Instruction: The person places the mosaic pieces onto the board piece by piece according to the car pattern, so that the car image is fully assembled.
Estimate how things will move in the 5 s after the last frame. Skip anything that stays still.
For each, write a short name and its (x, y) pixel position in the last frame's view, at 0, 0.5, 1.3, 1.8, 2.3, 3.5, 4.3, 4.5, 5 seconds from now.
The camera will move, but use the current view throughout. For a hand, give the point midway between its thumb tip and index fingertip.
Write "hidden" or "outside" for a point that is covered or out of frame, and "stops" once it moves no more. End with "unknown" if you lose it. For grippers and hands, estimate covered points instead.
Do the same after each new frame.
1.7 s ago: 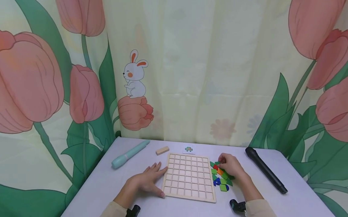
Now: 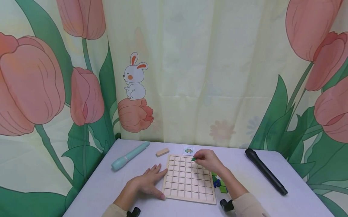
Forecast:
dark green rounded mosaic tile: (194, 159) (187, 165) (184, 169) stops
right hand: (196, 161) (189, 166) (185, 170) (184, 171) (183, 170) (209, 160) (215, 164) (216, 166) (216, 170)

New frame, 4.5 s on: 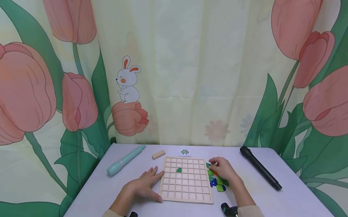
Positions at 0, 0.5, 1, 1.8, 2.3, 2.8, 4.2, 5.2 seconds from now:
light green square mosaic tile: (210, 173) (210, 173) (210, 172) (209, 168) (203, 164) (194, 163) (185, 169) (185, 170)
right hand: (212, 165) (213, 170) (212, 173) (211, 168) (204, 163) (195, 164) (187, 171) (187, 173)

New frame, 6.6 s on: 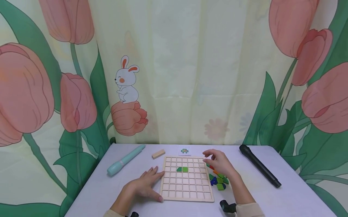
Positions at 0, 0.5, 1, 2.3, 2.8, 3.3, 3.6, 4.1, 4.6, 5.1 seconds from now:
dark green rounded mosaic tile: hidden (207, 163) (209, 163) (205, 160) (199, 160) (194, 161) (194, 163) (192, 168) stops
right hand: (205, 158) (208, 163) (209, 164) (207, 159) (202, 160) (197, 162) (195, 164) (192, 169) (192, 171) (192, 172)

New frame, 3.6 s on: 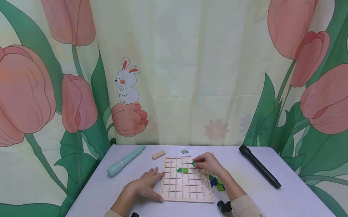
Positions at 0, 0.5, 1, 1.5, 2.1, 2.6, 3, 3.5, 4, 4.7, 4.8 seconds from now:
dark green rounded mosaic tile: (194, 163) (192, 168) stops
dark green rounded mosaic tile: (211, 178) (211, 178) (211, 178) (211, 178) (211, 178) (211, 178) (211, 178) (211, 178) (211, 177) (210, 174) (210, 170)
right hand: (195, 164) (192, 170) (192, 172) (192, 173) (193, 168) (200, 166) (203, 165) (209, 171) (212, 179) (211, 175) (210, 172)

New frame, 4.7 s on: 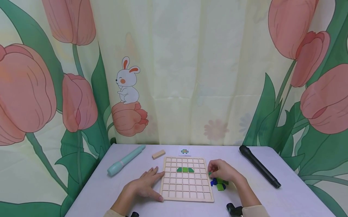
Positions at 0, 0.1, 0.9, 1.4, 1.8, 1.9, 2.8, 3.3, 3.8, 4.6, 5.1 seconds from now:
dark green rounded mosaic tile: (210, 173) (210, 169) (199, 162) (193, 162) (188, 164) (186, 165) (175, 173) stops
right hand: (211, 175) (210, 172) (200, 164) (194, 164) (188, 166) (186, 167) (176, 174) (175, 177) (175, 178) (180, 169) (192, 163)

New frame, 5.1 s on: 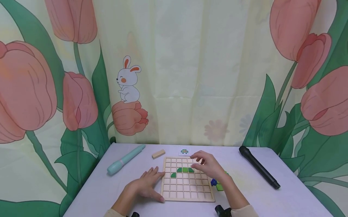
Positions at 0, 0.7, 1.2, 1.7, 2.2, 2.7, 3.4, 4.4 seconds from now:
light green square mosaic tile: (220, 187) (220, 187) (220, 187) (220, 187) (219, 187) (218, 187) (209, 172) (196, 167)
right hand: (192, 163) (207, 167) (217, 181) (220, 188) (220, 189) (219, 188) (210, 172) (199, 168)

